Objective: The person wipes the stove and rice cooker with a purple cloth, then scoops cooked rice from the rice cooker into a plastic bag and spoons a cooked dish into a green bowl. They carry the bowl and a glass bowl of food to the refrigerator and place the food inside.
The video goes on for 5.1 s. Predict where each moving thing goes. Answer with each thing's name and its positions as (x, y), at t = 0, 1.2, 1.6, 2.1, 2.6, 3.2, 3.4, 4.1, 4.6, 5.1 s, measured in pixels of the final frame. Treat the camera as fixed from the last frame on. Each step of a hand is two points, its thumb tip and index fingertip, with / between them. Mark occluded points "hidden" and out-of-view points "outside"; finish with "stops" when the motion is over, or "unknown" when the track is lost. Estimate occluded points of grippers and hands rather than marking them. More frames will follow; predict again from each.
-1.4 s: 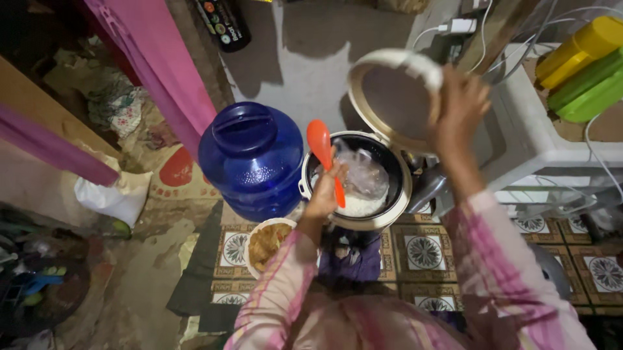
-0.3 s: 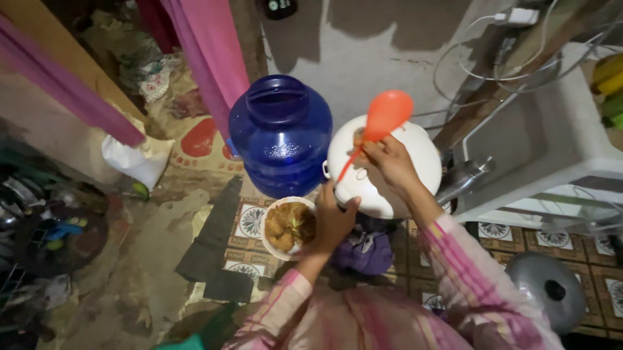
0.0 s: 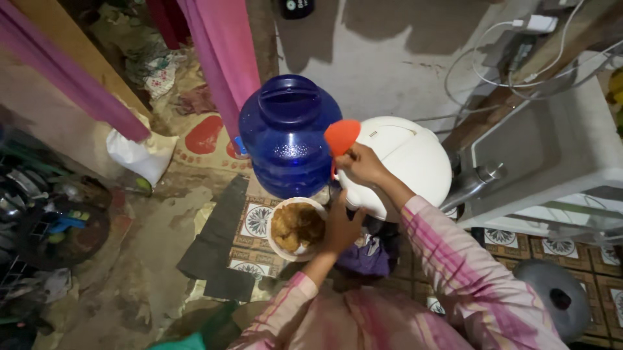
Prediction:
orange rice paddle: (340, 144) (362, 114) stops
purple dotted cloth: (365, 257) (365, 257) (365, 257) (390, 237) (421, 302) (439, 280) outside outside outside outside
left hand: (364, 209)/(346, 189) (362, 179)/(339, 147) (351, 167)/(342, 151) (371, 229)/(375, 223) (418, 292)/(413, 294) (438, 261)/(435, 260) outside/(505, 336) outside/(535, 324) outside (485, 332)/(507, 326)
right hand: (334, 159)/(332, 152) (381, 188)/(412, 152) (373, 187)/(402, 166) (403, 238)/(396, 233) (409, 319)/(425, 301) outside outside outside outside outside

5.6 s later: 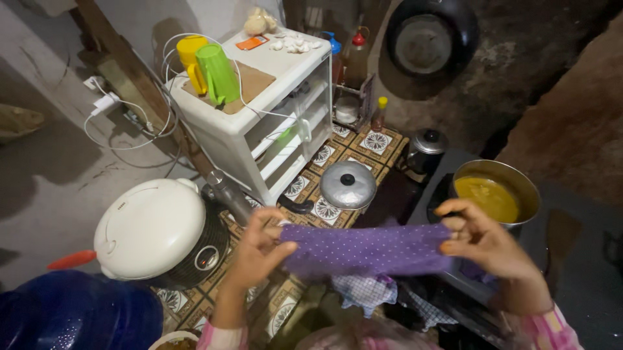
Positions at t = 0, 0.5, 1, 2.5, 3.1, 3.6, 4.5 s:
purple dotted cloth: (366, 251) (368, 296) (371, 267) (268, 267) (266, 273) (269, 270) (259, 262)
green bowl of dark meat: (285, 137) (285, 137) (285, 137) (285, 137) (289, 140) (292, 142) (302, 209)
left hand: (292, 241)/(284, 221) (311, 280)/(297, 255) (300, 253)/(298, 255) (272, 263)/(249, 244) (268, 276)/(243, 263) (271, 268)/(257, 256) (272, 250)/(278, 242)
right hand: (441, 246)/(434, 213) (402, 252)/(394, 234) (412, 235)/(410, 233) (304, 225)/(301, 218) (280, 133)/(279, 139) (296, 149)/(295, 147) (340, 235)/(330, 223)

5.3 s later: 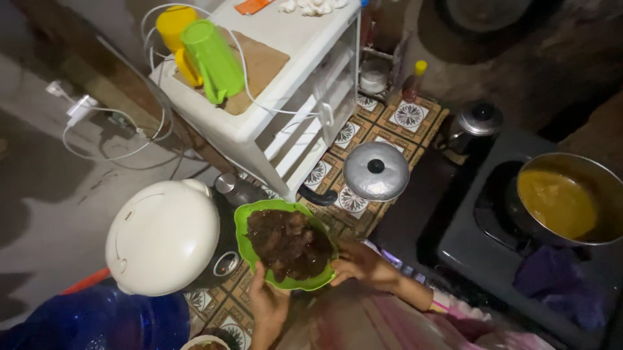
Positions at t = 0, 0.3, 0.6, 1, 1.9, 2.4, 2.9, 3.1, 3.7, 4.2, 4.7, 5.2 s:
green bowl of dark meat: (287, 245) (286, 246) (283, 261) (281, 267) (259, 290) (271, 279) (357, 278) (429, 305) outside outside outside hidden
glass bowl of yellow food: hidden hidden hidden hidden (306, 143) (354, 208) (448, 282) outside outside outside outside outside
left hand: (258, 263)/(269, 247) (253, 264)/(261, 248) (249, 277)/(259, 262) (250, 288)/(261, 270) (234, 316)/(242, 295) (243, 291)/(260, 269) (320, 253)/(340, 243) (393, 261)/(412, 256) outside outside outside unknown
right hand: (331, 263)/(319, 246) (335, 269)/(318, 248) (339, 228)/(329, 217) (304, 194)/(305, 193) (317, 149)/(316, 147) (380, 220)/(376, 211) (471, 321)/(472, 300) outside outside outside outside outside

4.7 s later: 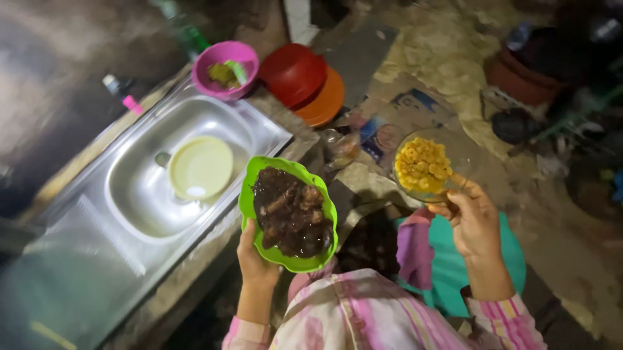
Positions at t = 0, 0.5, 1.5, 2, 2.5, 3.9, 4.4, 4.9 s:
green bowl of dark meat: (289, 214) (320, 105) outside outside outside outside outside outside
glass bowl of yellow food: (428, 165) (467, 114) outside outside outside outside outside outside
left hand: (249, 221)/(263, 206) (285, 97)/(302, 91) outside outside outside outside outside outside
right hand: (455, 193)/(450, 177) (485, 145)/(487, 134) outside outside outside outside outside outside

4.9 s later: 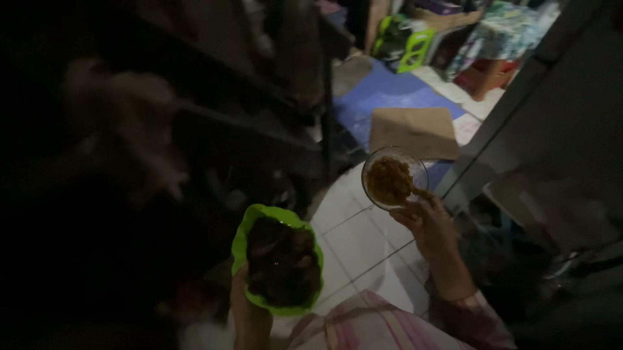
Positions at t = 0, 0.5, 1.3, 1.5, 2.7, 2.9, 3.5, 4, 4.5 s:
green bowl of dark meat: (278, 260) (342, 125) (445, 21) (470, 18) (581, 11) (582, 18) (545, 50) (528, 55) (546, 47)
glass bowl of yellow food: (394, 178) (442, 155) (526, 57) (563, 46) (544, 94) (529, 74) (487, 50) (495, 47) (500, 59)
lower refrigerator door: hidden hidden (511, 67) (511, 67) (511, 67) (501, 54) (511, 21) outside outside
left hand: (246, 262)/(263, 250) (323, 116)/(334, 118) (437, 20)/(441, 19) (459, 9)/(467, 13) outside/(593, 11) (592, 5)/(595, 18) (564, 41)/(558, 53) (546, 47)/(538, 61) (566, 39)/(558, 51)
right hand: (422, 201)/(416, 192) (464, 172)/(462, 168) (545, 63)/(544, 62) (573, 52)/(574, 55) (556, 96)/(556, 101) (543, 73)/(549, 84) (490, 46)/(498, 56) (494, 43)/(501, 52) (494, 51)/(499, 61)

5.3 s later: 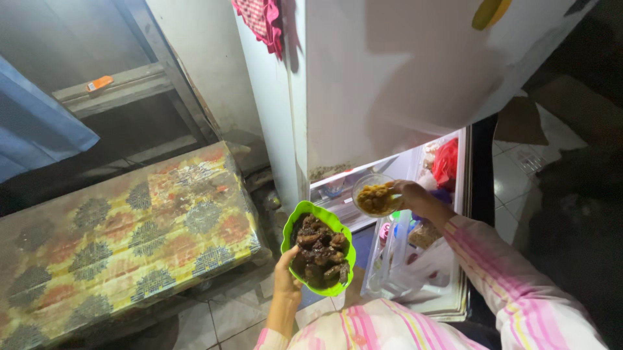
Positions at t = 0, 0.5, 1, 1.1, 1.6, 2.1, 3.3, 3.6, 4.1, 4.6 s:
green bowl of dark meat: (318, 249) (317, 252) (308, 258) (308, 257) (332, 230) (342, 230) (292, 261) (281, 266) (338, 252) (491, 191)
glass bowl of yellow food: (378, 195) (366, 187) (352, 188) (350, 186) (372, 160) (379, 161) (390, 205) (429, 185) (442, 202) (565, 209)
lower refrigerator door: (438, 228) (438, 228) (438, 228) (438, 228) (438, 228) (438, 228) (427, 226) (378, 194) stops
left hand: (295, 245)/(303, 240) (296, 250)/(301, 246) (286, 263)/(290, 255) (286, 261)/(290, 252) (310, 229)/(316, 226) (321, 226)/(327, 222) (269, 266)/(274, 256) (253, 272)/(259, 256) (313, 247)/(325, 238) (471, 178)/(479, 177)
right hand: (385, 179)/(374, 179) (372, 172)/(363, 172) (365, 174)/(359, 174) (364, 173)/(357, 175) (377, 157)/(371, 154) (384, 142)/(377, 140) (408, 191)/(395, 189) (459, 170)/(437, 166) (476, 196)/(457, 192) (607, 210)/(583, 205)

